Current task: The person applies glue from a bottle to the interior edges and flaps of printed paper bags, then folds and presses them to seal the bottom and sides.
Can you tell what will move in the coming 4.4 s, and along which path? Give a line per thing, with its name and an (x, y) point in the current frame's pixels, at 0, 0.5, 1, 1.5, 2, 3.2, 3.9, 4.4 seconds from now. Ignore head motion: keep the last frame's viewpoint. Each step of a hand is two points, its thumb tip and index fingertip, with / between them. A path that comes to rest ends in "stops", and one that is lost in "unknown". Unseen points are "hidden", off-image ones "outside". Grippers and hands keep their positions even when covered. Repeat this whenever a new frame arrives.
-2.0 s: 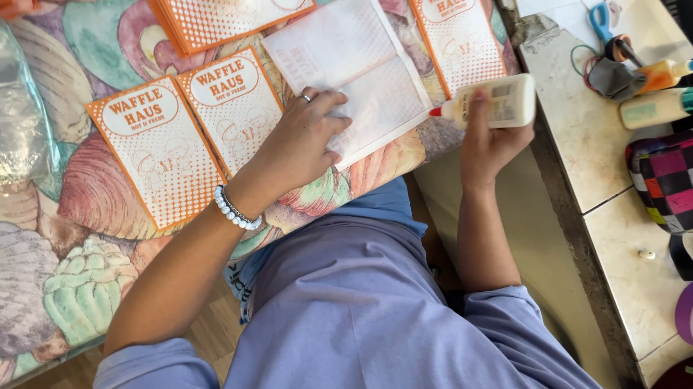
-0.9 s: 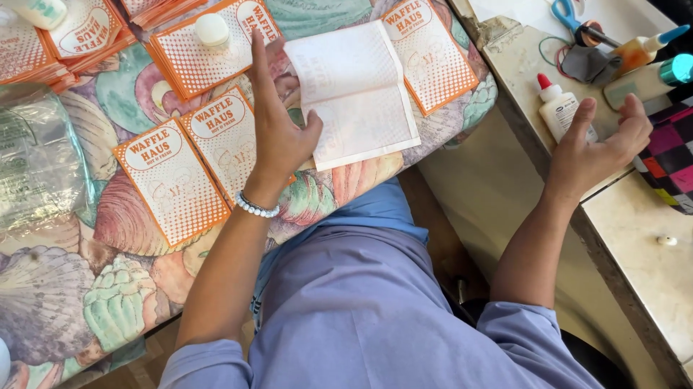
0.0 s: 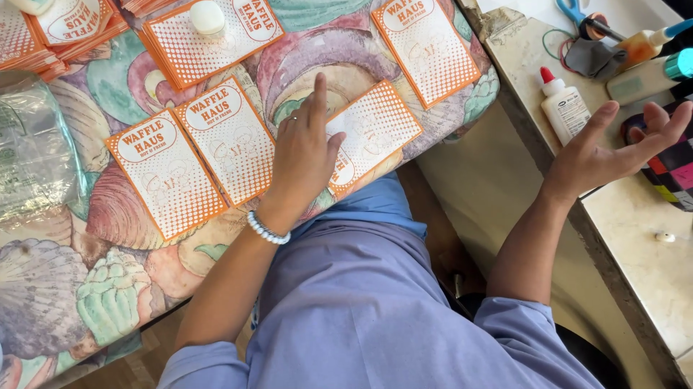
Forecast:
orange and white Waffle Haus paper bag: (368, 134) (358, 125) (332, 163) (327, 170) (293, 175) (324, 155) (329, 165) (358, 155)
left hand: (342, 136)/(319, 78) (330, 149)/(322, 139) (297, 143)/(296, 134) (282, 152)/(280, 147) (277, 167)/(276, 159) (241, 157)/(232, 155) (240, 160)/(238, 156) (243, 160)/(235, 137)
right hand: (619, 102)/(688, 109) (387, 114)/(439, 46) (358, 133)/(433, 46) (364, 136)/(429, 59) (278, 165)/(290, 156) (388, 133)/(424, 64) (402, 117)/(450, 54) (389, 103)/(396, 85)

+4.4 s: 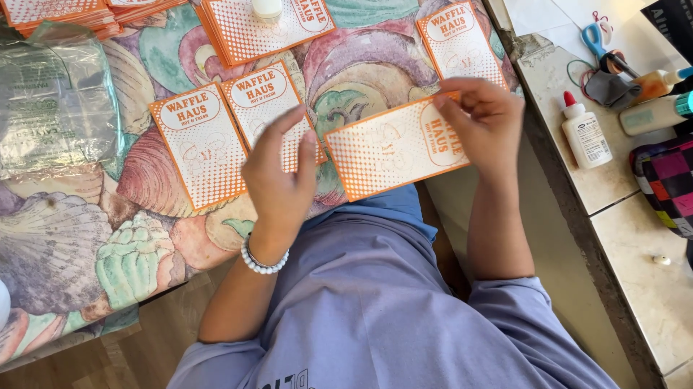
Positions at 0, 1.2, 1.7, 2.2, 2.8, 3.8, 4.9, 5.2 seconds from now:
orange and white Waffle Haus paper bag: (396, 146) (402, 157) (427, 171) (460, 57) (465, 49) (460, 53) hidden hidden
orange and white Waffle Haus paper bag: (267, 110) (267, 110) (267, 110) (267, 110) (267, 110) (267, 110) (348, 86) (344, 75)
left hand: (303, 131)/(298, 108) (370, 191)/(372, 154) (400, 191)/(394, 144) (454, 100)/(428, 63) (453, 87)/(431, 56) (405, 137)/(404, 93) (370, 124)/(378, 104) (377, 120)/(381, 99)
right hand: (434, 100)/(444, 84) (464, 134)/(465, 118) (454, 161)/(468, 111) (473, 10)/outside (470, 61)/(480, 21) (482, 60)/(509, 11) (392, 123)/(409, 86) (371, 129)/(392, 85)

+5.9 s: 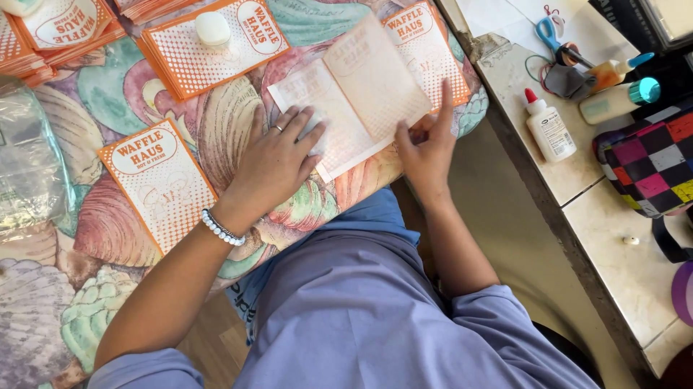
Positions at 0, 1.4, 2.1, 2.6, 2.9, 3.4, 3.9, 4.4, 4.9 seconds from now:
white glue bottle with red tip: (550, 130) (538, 169) (449, 137) (365, 153) (357, 154) (366, 152) (375, 145) (383, 143) (389, 136)
left hand: (320, 156)/(324, 126) (347, 158)/(357, 121) (342, 145)/(350, 93) (326, 167)/(343, 114) (322, 175)/(342, 116) stops
right hand: (406, 125)/(452, 83) (522, 173)/(568, 150) (463, 124)/(444, 124) (352, 156)/(364, 161) (345, 155)/(357, 157) (355, 149)/(367, 156) (370, 139)/(376, 150) (379, 136)/(385, 144) (385, 127)/(391, 139)

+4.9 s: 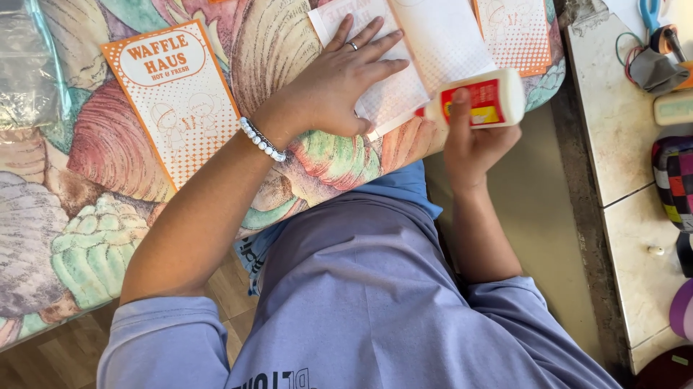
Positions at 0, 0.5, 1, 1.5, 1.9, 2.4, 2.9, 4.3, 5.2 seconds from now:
white glue bottle with red tip: (478, 102) (476, 101) (468, 107) (493, 90) (604, 99) (592, 89) (426, 125) (443, 115) (495, 90)
orange and white Waffle Haus paper bag: (403, 48) (405, 46) (403, 49) (402, 51) (418, 64) (395, 52) (377, 50) stops
left hand: (364, 132)/(403, 64) (366, 131)/(405, 63) (365, 131)/(401, 64) (366, 131)/(402, 66) (399, 144)/(403, 78) (354, 113)/(392, 92) (355, 136)/(371, 95) (361, 139)/(369, 90) (360, 139)/(370, 91)
right hand: (463, 89)/(462, 105) (463, 88)/(461, 101) (452, 97)/(452, 110) (478, 79)/(474, 96) (603, 93)/(622, 92) (592, 85)/(585, 75) (404, 131)/(426, 114) (422, 109)/(429, 119) (481, 79)/(479, 91)

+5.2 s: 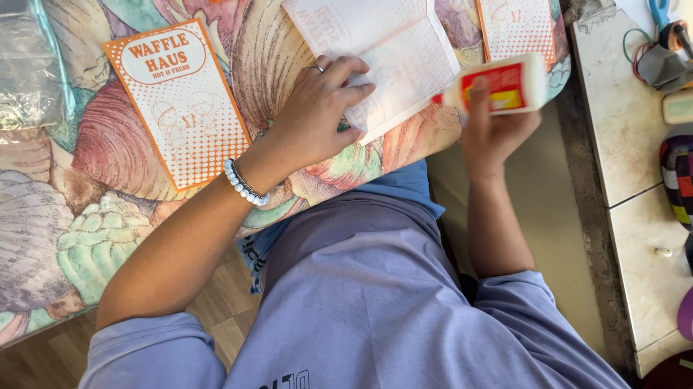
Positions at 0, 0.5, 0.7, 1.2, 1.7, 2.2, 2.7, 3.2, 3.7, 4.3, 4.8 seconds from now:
white glue bottle with red tip: (497, 86) (522, 72) (500, 82) (515, 73) (671, 94) (641, 119) (637, 127) stops
orange and white Waffle Haus paper bag: (375, 49) (377, 45) (375, 44) (375, 45) (383, 51) (388, 46) (404, 69) (413, 97) (433, 119) (419, 158) (422, 173)
left hand: (361, 137)/(371, 89) (361, 137)/(372, 90) (361, 137)/(371, 91) (362, 135)/(371, 90) (359, 137)/(377, 91) (358, 61)/outside (358, 93)/outside (388, 88)/(382, 27) (390, 113)/(384, 116) (389, 134)/(383, 122) (384, 135)/(382, 125)
right hand: (482, 76)/(481, 88) (508, 61)/(510, 66) (485, 73)/(483, 85) (501, 65)/(502, 67) (670, 86)/(692, 77) (650, 110)/(670, 134) (682, 140)/outside (678, 136)/outside (467, 115)/(558, 46) (466, 131)/(613, 47) (467, 133)/(609, 49)

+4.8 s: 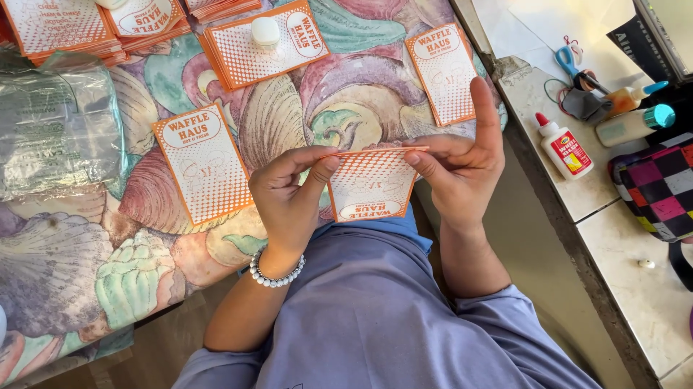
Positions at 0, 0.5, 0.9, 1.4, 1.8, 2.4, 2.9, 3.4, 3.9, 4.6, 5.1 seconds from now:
orange and white Waffle Haus paper bag: (371, 184) (366, 181) (340, 174) (349, 170) (365, 143) (363, 142) (365, 155) (354, 159) (368, 151) (364, 152) (353, 158)
left hand: (334, 155)/(333, 149) (331, 154)/(329, 151) (308, 145)/(304, 145) (349, 157)/(330, 121) (300, 121)/(301, 115) (292, 123)/(295, 121) (317, 158)/(316, 128) (344, 184)/(340, 152) (340, 184)/(333, 149) stops
right hand: (406, 154)/(486, 85) (409, 135)/(477, 77) (407, 114)/(409, 113) (356, 160)/(371, 74) (426, 118)/(476, 62) (424, 115)/(480, 53) (384, 114)/(380, 102) (351, 155)/(345, 133) (395, 124)/(387, 106) (389, 126)/(387, 109) (348, 153)/(340, 126)

